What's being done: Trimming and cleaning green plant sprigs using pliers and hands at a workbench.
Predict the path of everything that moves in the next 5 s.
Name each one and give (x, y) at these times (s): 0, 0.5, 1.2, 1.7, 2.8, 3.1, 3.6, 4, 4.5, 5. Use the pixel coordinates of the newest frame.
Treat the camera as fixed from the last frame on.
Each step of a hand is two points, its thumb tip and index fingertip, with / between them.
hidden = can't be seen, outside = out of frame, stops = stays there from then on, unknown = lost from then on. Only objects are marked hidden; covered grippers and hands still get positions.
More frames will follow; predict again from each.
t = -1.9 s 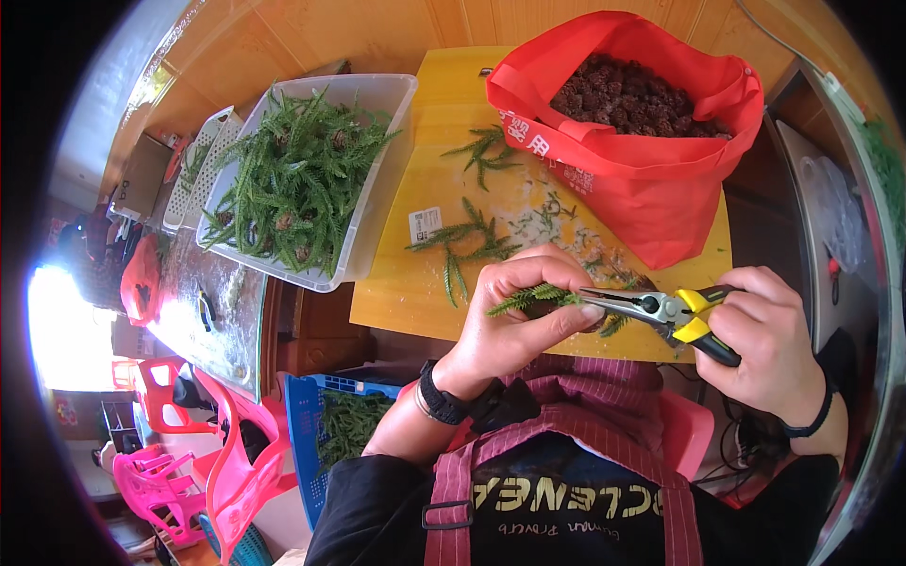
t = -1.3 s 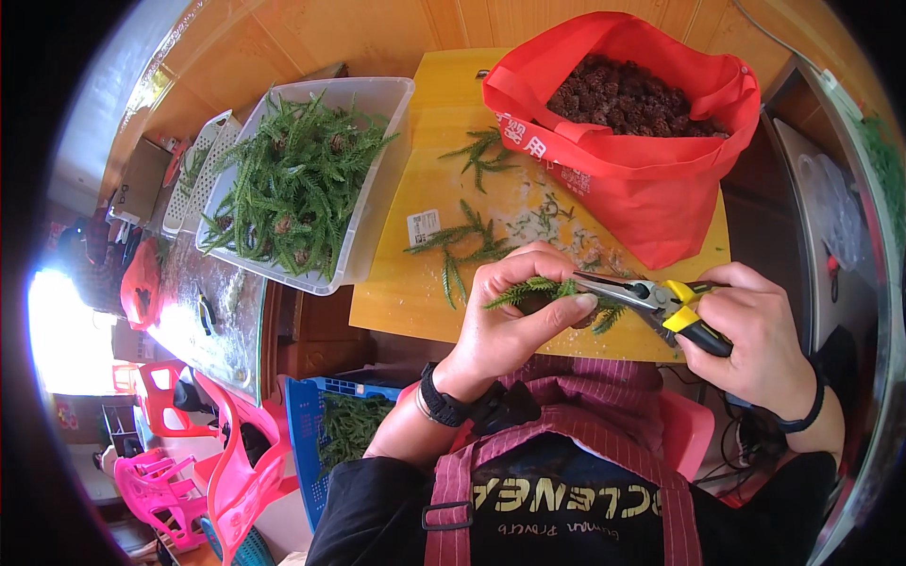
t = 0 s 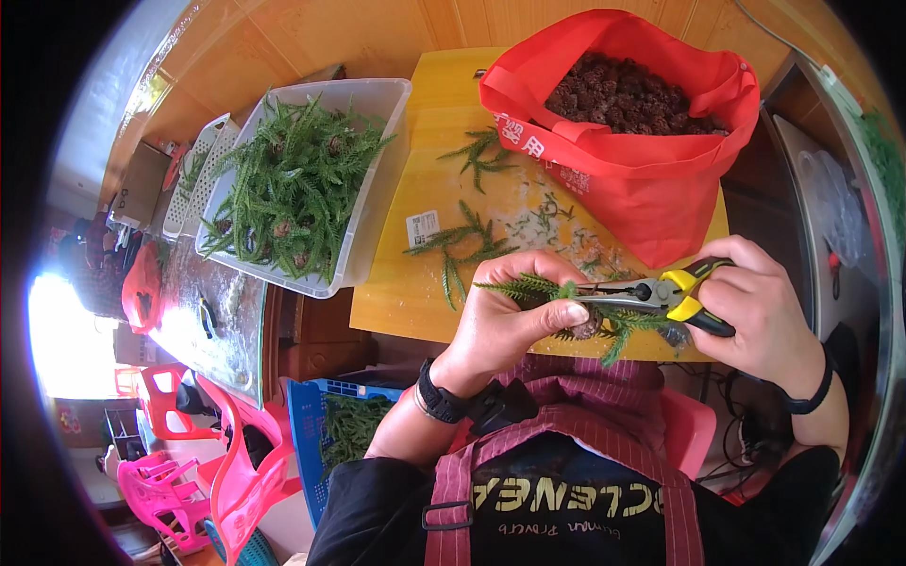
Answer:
yellow and black needle-nose pliers: (670, 297) (669, 301) (670, 269) (653, 245) (657, 244) (641, 235) (631, 237) (646, 221) (644, 218) (634, 219)
green sprig bunch with pine cone: (573, 308) (569, 300) (574, 290) (592, 289) (603, 284) (582, 277) (573, 265) (585, 263) (587, 268) (570, 259)
left hand: (583, 314)/(570, 289) (583, 308)/(566, 289) (576, 290)/(569, 273) (579, 289)/(572, 264) (574, 310)/(584, 302) (574, 285)/(561, 236) (567, 274)/(541, 242) (555, 269)/(537, 220) (564, 289)/(553, 223) (548, 274)/(535, 229)
right hand: (701, 324)/(713, 304) (690, 334)/(707, 316) (681, 320)/(691, 290) (630, 299)/(628, 267) (632, 290)/(627, 254) (618, 288)/(625, 267) (614, 279)/(625, 268) (616, 269)/(634, 263) (617, 262)/(630, 258) (607, 263)/(621, 259)

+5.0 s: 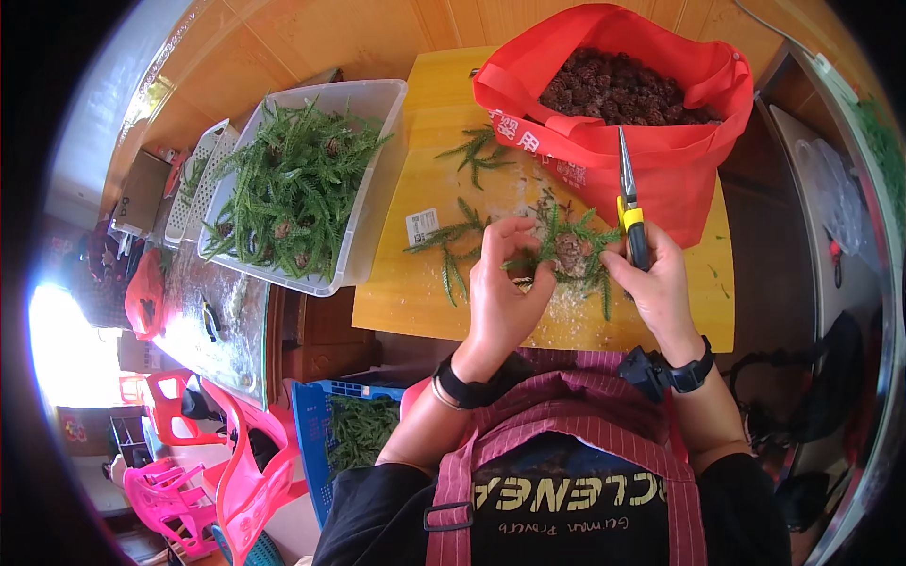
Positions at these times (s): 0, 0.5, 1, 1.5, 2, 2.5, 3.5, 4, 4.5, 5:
yellow and black needle-nose pliers: (631, 211) (640, 206) (635, 208) (663, 209) (634, 217) (642, 215) (621, 270) (698, 243) (690, 240) (689, 282)
green sprig bunch with pine cone: (569, 252) (573, 244) (572, 251) (567, 253) (573, 266) (579, 259) (583, 288) (322, 183) (299, 233) (299, 233)
left hand: (548, 268)/(534, 224) (509, 250)/(518, 221) (543, 274)/(551, 248) (538, 266)/(546, 252) (539, 277)/(547, 260) (556, 276)/(563, 263) (564, 314)/(572, 303) (277, 234)/(286, 214) (370, 262)/(333, 172) (480, 264)/(472, 241)
right hand: (606, 255)/(620, 251) (608, 249)/(622, 248) (606, 254)/(619, 251) (627, 247)/(635, 222) (610, 266)/(618, 224) (609, 254)/(626, 236) (592, 311)/(614, 269) (660, 288)/(678, 230) (683, 285)/(675, 258) (697, 304)/(714, 297)

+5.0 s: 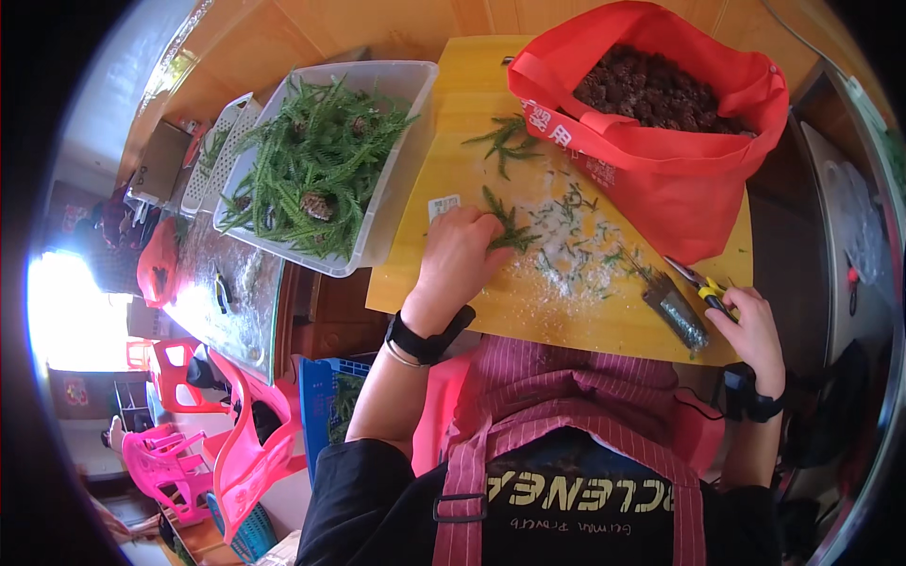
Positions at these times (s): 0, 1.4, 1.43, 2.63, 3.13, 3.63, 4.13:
small brown pine cone: hidden hidden hidden hidden (653, 50) (598, 248) (588, 245)
thin piece of wire: hidden hidden hidden (539, 218) (524, 218) (544, 250) (607, 275)
left hand: (500, 253)/(493, 230) (580, 191)/(592, 158) (591, 209)/(603, 173) (538, 232)/(541, 225) (529, 232)/(532, 226) (540, 252)/(541, 249) (606, 287)/(600, 284)
right hand: (713, 314)/(730, 309) (633, 233)/(634, 232) (639, 233)/(639, 232) (566, 117)/(556, 95) (644, 59)/(644, 49) (607, 260)/(606, 240) (616, 273)/(608, 267)

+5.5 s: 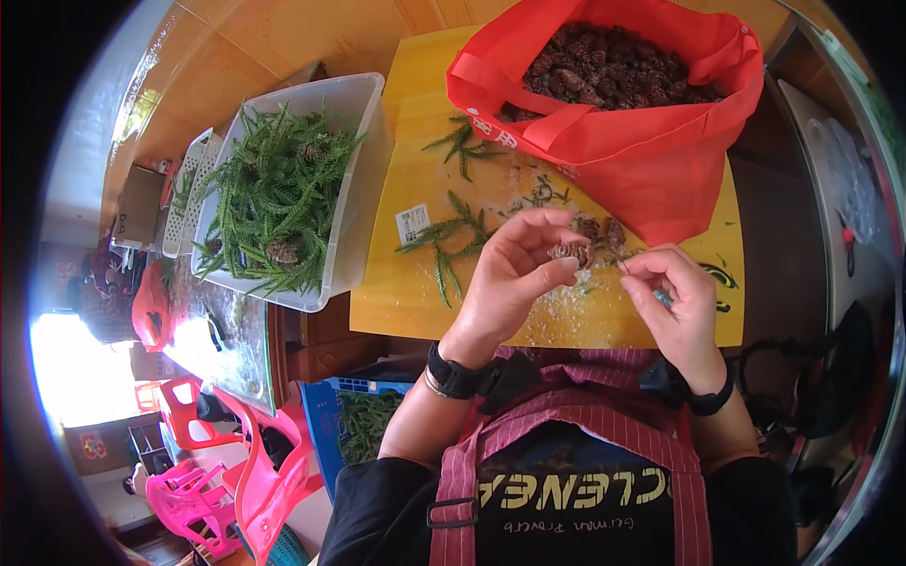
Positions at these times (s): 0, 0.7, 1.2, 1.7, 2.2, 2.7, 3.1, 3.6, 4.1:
small brown pine cone: (572, 256) (575, 266) (581, 270) (577, 274) (572, 285) (581, 297) (567, 287) (579, 300) (585, 289)
thin piece of wire: (614, 262) (594, 279) (599, 275) (594, 273) (596, 273) (598, 273) (600, 273) (598, 285) (615, 293)
left hand: (569, 269)/(563, 230) (578, 286)/(568, 247) (572, 284)/(577, 249) (554, 267)/(565, 257) (551, 268)/(562, 267) (574, 292)/(575, 286) (562, 289)/(561, 268) (568, 298)/(574, 280) (573, 291)/(573, 281)
right hand: (630, 280)/(630, 268) (604, 283)/(612, 274) (606, 280)/(613, 267) (601, 285)/(608, 268) (615, 280)/(587, 254) (617, 293)/(581, 265) (621, 282)/(618, 222) (610, 290)/(591, 266) (601, 262)/(602, 262)

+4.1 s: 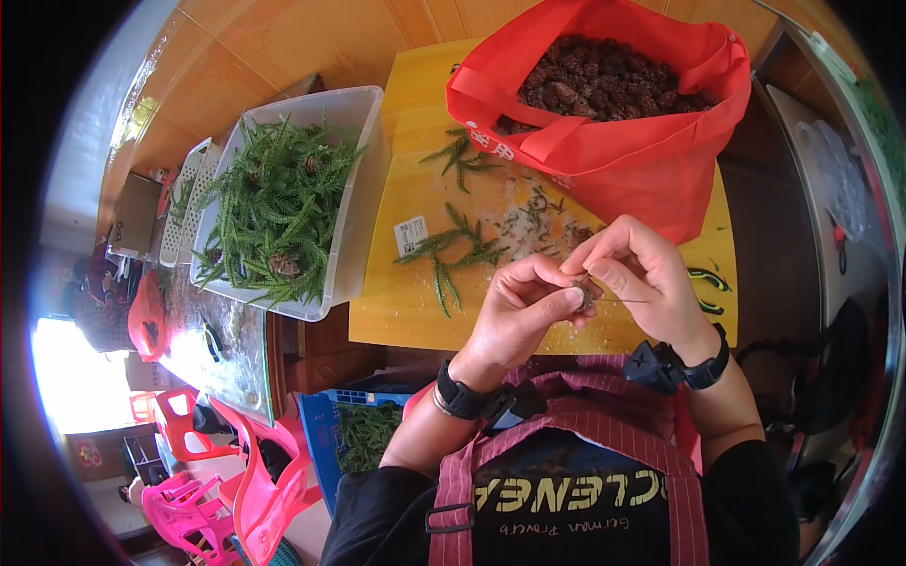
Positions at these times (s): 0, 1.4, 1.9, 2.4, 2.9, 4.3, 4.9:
yellow and black needle-nose pliers: (701, 280) (701, 280) (701, 280) (674, 278) (718, 276) (646, 298) (647, 296)
small brown pine cone: (582, 294) (589, 306) (573, 282) (564, 269) (561, 270) (568, 267) (562, 262)
thin piece of wire: (612, 297) hidden (602, 271) (560, 230) (556, 232) hidden hidden
left hand: (570, 297)/(571, 287) (587, 318)/(579, 296) (571, 291)/(563, 271) (541, 261)/(545, 250) (539, 267)/(552, 250) (539, 250)/(555, 242) (563, 272)/(553, 247)
right hand: (597, 268)/(598, 268) (602, 308)/(620, 304) (664, 291)/(669, 250) (701, 307)/(702, 282) (731, 306)/(737, 305) (659, 319)/(682, 312) (661, 319)/(675, 307)

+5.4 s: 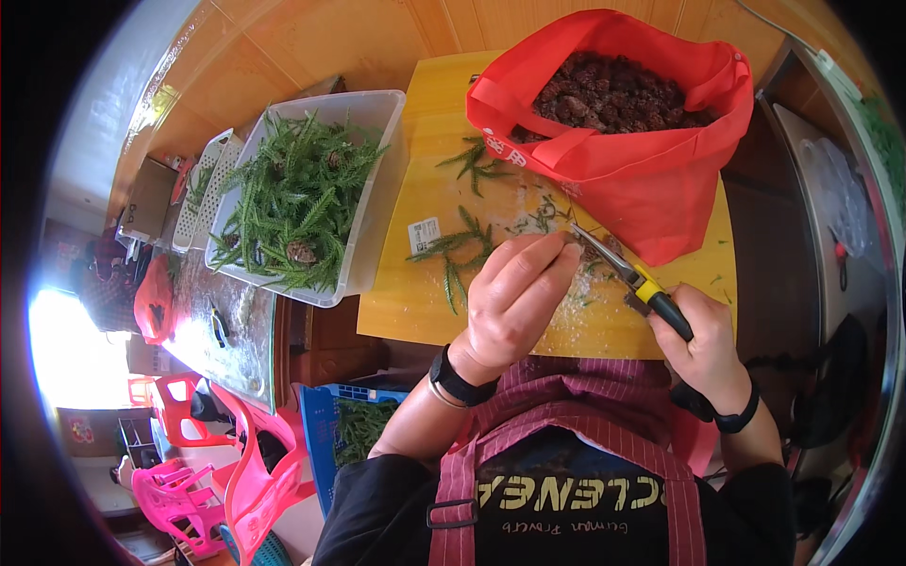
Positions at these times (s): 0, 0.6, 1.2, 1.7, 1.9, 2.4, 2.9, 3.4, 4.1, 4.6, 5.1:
yellow and black needle-nose pliers: (640, 282) (694, 282) (664, 298) stops
branched green sprig: (457, 245) (457, 245) (457, 245) (465, 250) (471, 238) (505, 252) (510, 260) (521, 254) (533, 264) stops
small brown pine cone: (573, 246) (544, 249) (597, 293) (596, 274) (597, 274) (575, 279) (571, 282) (574, 299) (557, 285) stops
left hand: (563, 263)/(571, 255) (545, 258)/(537, 224) (593, 305)/(584, 286) (480, 270)/(472, 250) (475, 256)/(468, 242) (497, 270)/(496, 233) (504, 250)/(502, 233) (507, 251)/(502, 241) (535, 268)/(532, 263) (538, 261)/(539, 256) (540, 266)/(541, 254)
right hand: (658, 319)/(668, 315) (712, 310)/(725, 302) (631, 308)/(617, 266) (601, 264)/(580, 248) (598, 270)/(580, 256) (577, 279)/(564, 263) (558, 295)/(552, 274) (572, 318)/(568, 273) (554, 303)/(575, 238) (555, 293)/(573, 238) (573, 299)/(587, 247)

